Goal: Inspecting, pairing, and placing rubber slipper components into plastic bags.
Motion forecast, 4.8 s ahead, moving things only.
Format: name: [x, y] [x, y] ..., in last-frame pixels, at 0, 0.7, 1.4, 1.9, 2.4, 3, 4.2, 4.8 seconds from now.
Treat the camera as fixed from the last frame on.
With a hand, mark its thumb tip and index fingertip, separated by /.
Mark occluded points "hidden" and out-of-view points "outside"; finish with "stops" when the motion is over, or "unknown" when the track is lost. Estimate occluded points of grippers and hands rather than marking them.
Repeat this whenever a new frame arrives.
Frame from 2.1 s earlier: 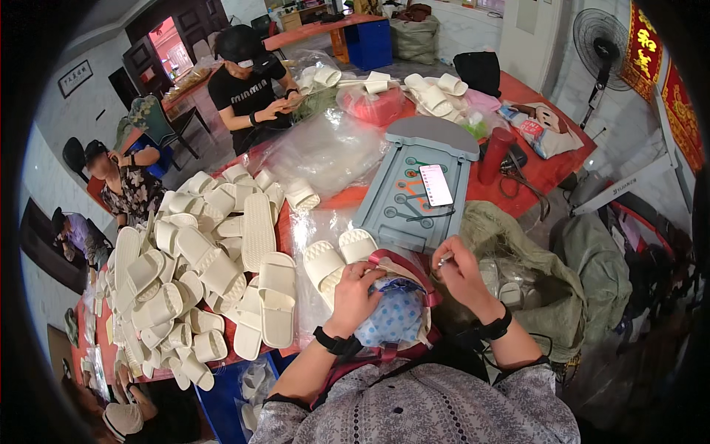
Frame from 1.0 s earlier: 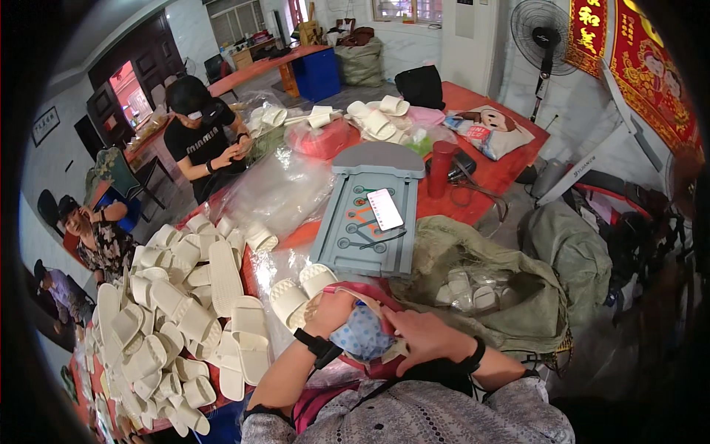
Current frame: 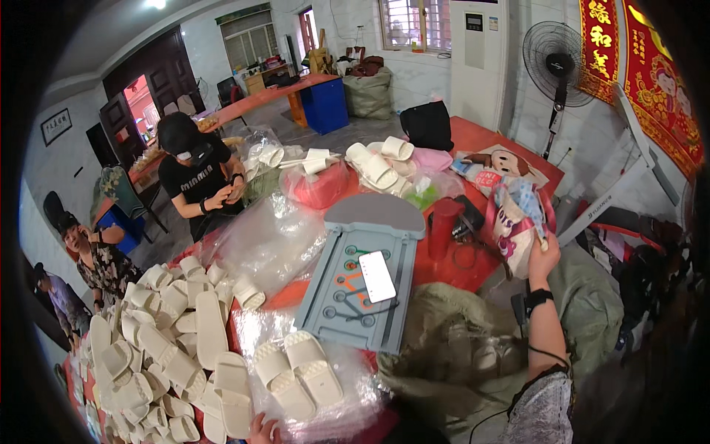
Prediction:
cream tote bag with pink straps: [517, 225] [494, 195] [499, 208] stops
small foil packet: hidden hidden [284, 417] outside outside outside outside outside
left hand: [277, 429]/[276, 421] outside/[280, 427] [266, 435]/[254, 419] outside outside outside outside outside
right hand: [539, 235]/[544, 230] [518, 198]/[534, 187] [288, 423]/[278, 409] outside outside outside outside outside

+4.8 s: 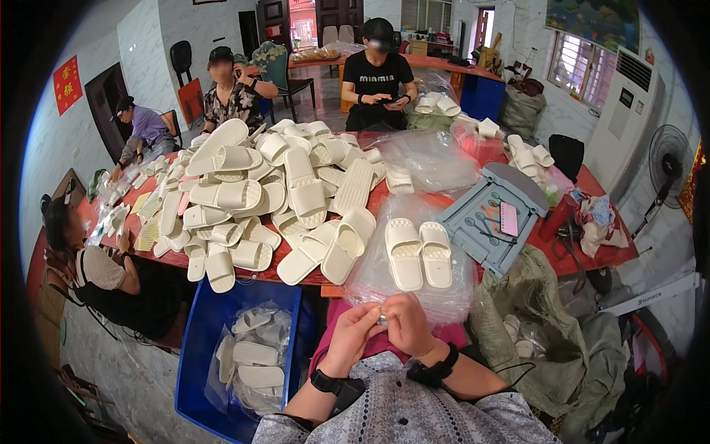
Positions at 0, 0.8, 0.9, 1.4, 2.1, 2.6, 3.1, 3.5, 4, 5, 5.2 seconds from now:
small foil packet: [382, 320] [334, 293] [336, 289] [386, 403] hidden hidden hidden hidden hidden hidden hidden
left hand: [373, 308]/[383, 305] [327, 288]/[335, 287] [316, 280]/[327, 278] [357, 407]/[355, 403] outside outside outside outside outside outside outside
right hand: [386, 316]/[389, 315] [370, 323]/[368, 324] [370, 320]/[372, 322] [388, 317]/[391, 317] [397, 318]/[400, 319] stops

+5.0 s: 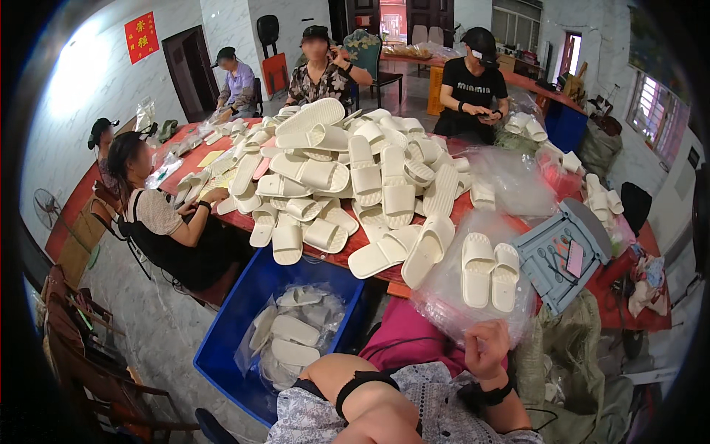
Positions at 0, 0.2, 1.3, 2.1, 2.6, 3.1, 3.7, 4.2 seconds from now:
small foil packet: hidden hidden hidden hidden [458, 326] [425, 325] [359, 324] hidden
left hand: outside outside outside outside [451, 326]/[453, 323] [424, 320]/[427, 315] [360, 319]/[358, 316] [356, 314]/[352, 314]
right hand: [468, 332]/[472, 332] [468, 332]/[472, 332] [471, 331]/[475, 331] [469, 329]/[473, 330] [465, 320]/[463, 312] [431, 324]/[425, 318] [481, 287]/[488, 280] [479, 274]/[491, 278]

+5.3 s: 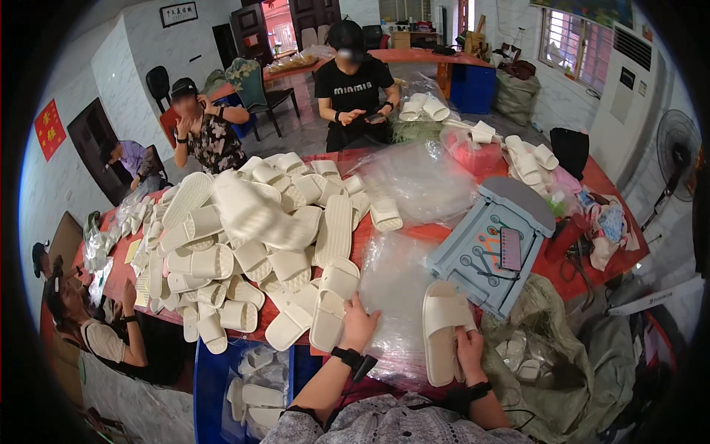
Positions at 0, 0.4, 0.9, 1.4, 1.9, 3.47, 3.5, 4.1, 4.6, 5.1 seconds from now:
pair of cream slippers: [447, 331] [442, 332] [440, 331] [443, 326] [437, 320] [422, 371] [423, 371] [434, 354] [408, 303] [396, 306]
clear plastic bag: [396, 297] [395, 302] [395, 303] [402, 302] [378, 311] [399, 272] [400, 271] [400, 294] [407, 305] [397, 313]
left hand: [379, 313]/[359, 297] [381, 309]/[368, 299] [382, 302]/[376, 302] [383, 281]/[378, 285] [331, 310]/[328, 312] [396, 329]/[396, 310] [396, 329]/[396, 310] [408, 328]/[406, 327] [413, 357]/[419, 351] [369, 361]/[363, 348]
right hand: [460, 326]/[459, 337] [453, 328]/[452, 340] [451, 331]/[453, 339] [454, 323]/[458, 334] [451, 320]/[453, 325] [437, 369]/[442, 367] [437, 370]/[442, 368] [439, 351]/[450, 357] [405, 308]/[418, 313] [430, 375]/[429, 382]

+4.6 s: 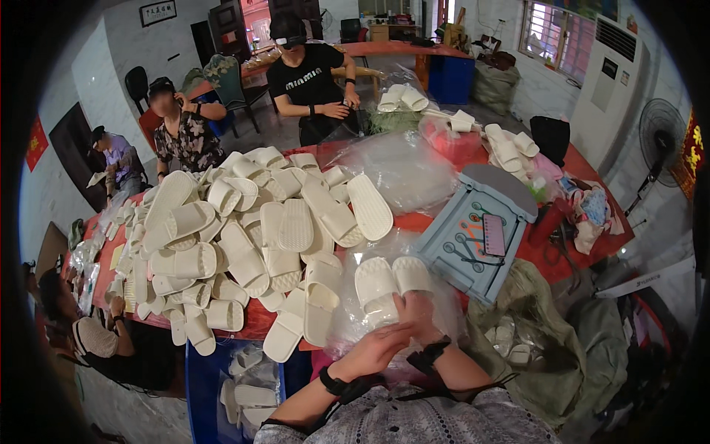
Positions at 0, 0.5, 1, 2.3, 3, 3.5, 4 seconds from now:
pair of cream slippers: [394, 292] [383, 296] [383, 296] [391, 314] [375, 301] [201, 373] [227, 399]
clear plastic bag: [394, 294] [384, 303] [386, 309] [390, 310] [380, 303] [215, 377] [240, 388]
left hand: [403, 346]/[409, 340] [359, 352]/[352, 340] [334, 340]/[324, 316] [352, 346]/[363, 345] [369, 348]/[373, 335] [231, 398]/[231, 392] [232, 404]/[239, 400]
right hand: [392, 297]/[404, 302] [421, 363]/[421, 370] [435, 323]/[436, 311] [422, 331]/[425, 335] [401, 336]/[411, 336] [400, 325]/[405, 306] [406, 331]/[411, 308]

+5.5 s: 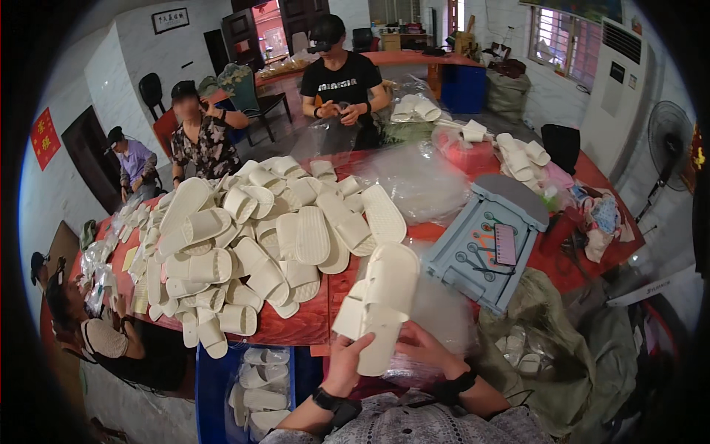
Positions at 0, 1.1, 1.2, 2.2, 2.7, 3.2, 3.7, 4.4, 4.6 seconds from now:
pair of cream slippers: [377, 307] [400, 305] [398, 306] [402, 304] [447, 320] [463, 328] [456, 328] [440, 332] [435, 333]
clear plastic bag: [436, 322] [436, 322] [436, 322] [436, 322] [436, 322] [401, 310] [389, 314] [382, 309] [381, 307]
left hand: [371, 336]/[370, 325] [384, 349]/[371, 325] [384, 350]/[371, 325] [377, 350]/[364, 327] [372, 319]/[357, 307] [370, 308]/[365, 312] [345, 350]/[341, 349] [358, 342]/[356, 340] [360, 326]/[358, 325]
right hand: [397, 344]/[397, 323] [430, 320]/[438, 309] [431, 319]/[440, 307] [399, 301]/[410, 312] [459, 315]/[456, 324] [474, 327]/[468, 338] [468, 327]/[464, 332] [454, 328]/[451, 328] [444, 334]/[447, 331]

